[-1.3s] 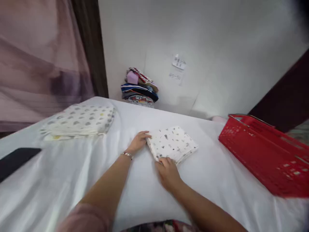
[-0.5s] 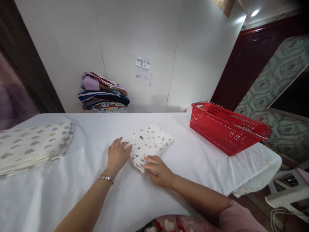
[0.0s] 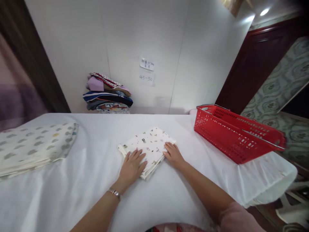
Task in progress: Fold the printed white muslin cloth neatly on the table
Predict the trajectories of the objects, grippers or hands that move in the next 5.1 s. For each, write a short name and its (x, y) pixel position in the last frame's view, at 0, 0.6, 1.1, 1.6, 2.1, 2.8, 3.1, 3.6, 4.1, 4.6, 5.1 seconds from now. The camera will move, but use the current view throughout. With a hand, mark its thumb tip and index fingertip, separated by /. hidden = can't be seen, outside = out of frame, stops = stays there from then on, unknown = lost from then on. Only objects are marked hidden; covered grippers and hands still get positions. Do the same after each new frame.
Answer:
folded white muslin cloth with small prints: (147, 149) (149, 151) (153, 148) (154, 146) (155, 146) (153, 151) (154, 151) (156, 152) (154, 153) stops
left hand: (145, 162)/(146, 155) (138, 156)/(139, 149) (135, 154)/(134, 153) (132, 153)/(133, 154) (133, 149)/(130, 147) (150, 161)/(147, 151) (149, 159)/(146, 151) (149, 157)/(146, 149) (148, 147)/(144, 141) stops
right hand: (165, 152)/(164, 146) (170, 142)/(170, 138) (170, 133)/(171, 128) (156, 160)/(154, 155) (164, 171)/(153, 161) (160, 163)/(158, 152) (160, 166)/(158, 156) (156, 140)/(159, 135) (165, 134)/(163, 132) (165, 132)/(166, 134) (166, 130)/(166, 133)

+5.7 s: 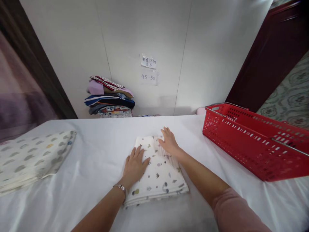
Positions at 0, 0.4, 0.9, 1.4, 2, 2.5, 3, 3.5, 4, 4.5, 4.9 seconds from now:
folded white muslin cloth with small prints: (155, 168) (156, 166) (156, 165) (156, 166) (156, 164) (140, 163) (135, 157) (134, 157) (133, 161) stops
left hand: (148, 158)/(144, 150) (148, 158)/(145, 150) (149, 158)/(145, 151) (149, 147)/(145, 141) (141, 168)/(135, 163) (119, 152)/(114, 152) (117, 147)/(113, 144) (130, 178)/(130, 165) (125, 191)/(128, 174) (117, 200)/(120, 181) (107, 203)/(114, 186)
right hand: (160, 139)/(161, 130) (157, 145)/(161, 137) (153, 157)/(156, 147) (153, 157)/(156, 147) (170, 162)/(170, 151) (163, 159)/(160, 152) (160, 152)/(161, 146) (161, 154)/(163, 144) (161, 172)/(157, 159) (155, 179)/(149, 164) (158, 178)/(150, 168)

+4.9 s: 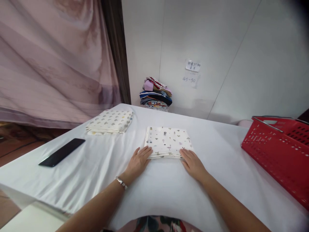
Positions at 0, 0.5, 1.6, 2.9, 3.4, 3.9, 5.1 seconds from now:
left hand: (148, 159)/(153, 152) (144, 156)/(150, 150) (145, 146)/(143, 141) (143, 143)/(147, 143) (144, 143)/(147, 144) (145, 142)/(146, 146) (144, 143)/(145, 146)
right hand: (184, 162)/(179, 152) (187, 161)/(179, 154) (167, 159)/(165, 151) (146, 141)/(146, 144) (146, 141)/(146, 144) (150, 137)/(148, 139) (149, 139)/(150, 133)

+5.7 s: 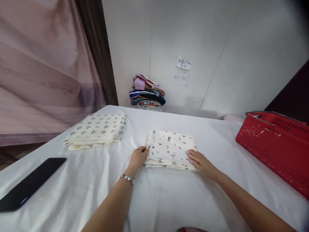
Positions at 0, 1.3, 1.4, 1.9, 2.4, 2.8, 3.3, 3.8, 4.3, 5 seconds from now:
left hand: (148, 150)/(149, 152) (139, 160)/(145, 162) (143, 160)/(145, 161) (149, 159)/(144, 164) (145, 160)/(144, 162) (151, 156)/(144, 153) (152, 157)/(146, 154) (142, 142)/(136, 140) (141, 148)/(135, 147) (146, 152)/(146, 155)
right hand: (191, 161)/(186, 154) (173, 167)/(168, 162) (173, 166)/(167, 161) (173, 167)/(167, 161) (184, 167)/(178, 161) (199, 170)/(191, 160) (201, 166)/(191, 159) (185, 172)/(177, 165) (184, 177)/(179, 168) (155, 153)/(156, 155)

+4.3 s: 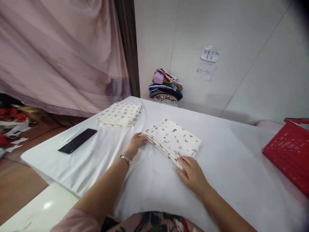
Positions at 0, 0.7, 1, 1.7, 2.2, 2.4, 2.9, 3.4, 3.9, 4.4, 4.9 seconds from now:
left hand: (147, 135)/(143, 133) (151, 139)/(150, 141) (151, 139)/(151, 142) (152, 139)/(152, 142) (154, 141)/(152, 144) (153, 142)/(152, 144) (151, 143)/(151, 144) (151, 141)/(151, 143) (150, 136)/(150, 141) (147, 134)/(148, 138) (144, 134)/(146, 136)
right hand: (179, 169)/(177, 160) (158, 142)/(159, 143) (159, 139)/(159, 143) (159, 139)/(159, 142) (158, 137)/(160, 139) (158, 140)/(159, 142) (156, 143)/(158, 142) (161, 137)/(163, 141) (160, 138)/(162, 141) (160, 139)/(161, 143) (157, 142)/(157, 143)

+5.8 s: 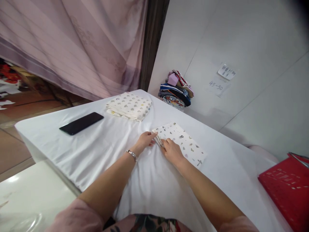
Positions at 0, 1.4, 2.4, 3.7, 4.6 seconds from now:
folded white muslin cloth with small prints: (180, 146) (177, 147) (185, 155) (181, 156) (192, 151)
left hand: (158, 133)/(155, 136) (158, 132)/(154, 133) (166, 139)/(164, 139) (168, 147)/(166, 138) (182, 151)/(177, 140)
right hand: (163, 147)/(161, 141) (196, 148)/(197, 140) (170, 151)/(168, 142) (178, 139)/(179, 134) (206, 150)/(208, 145)

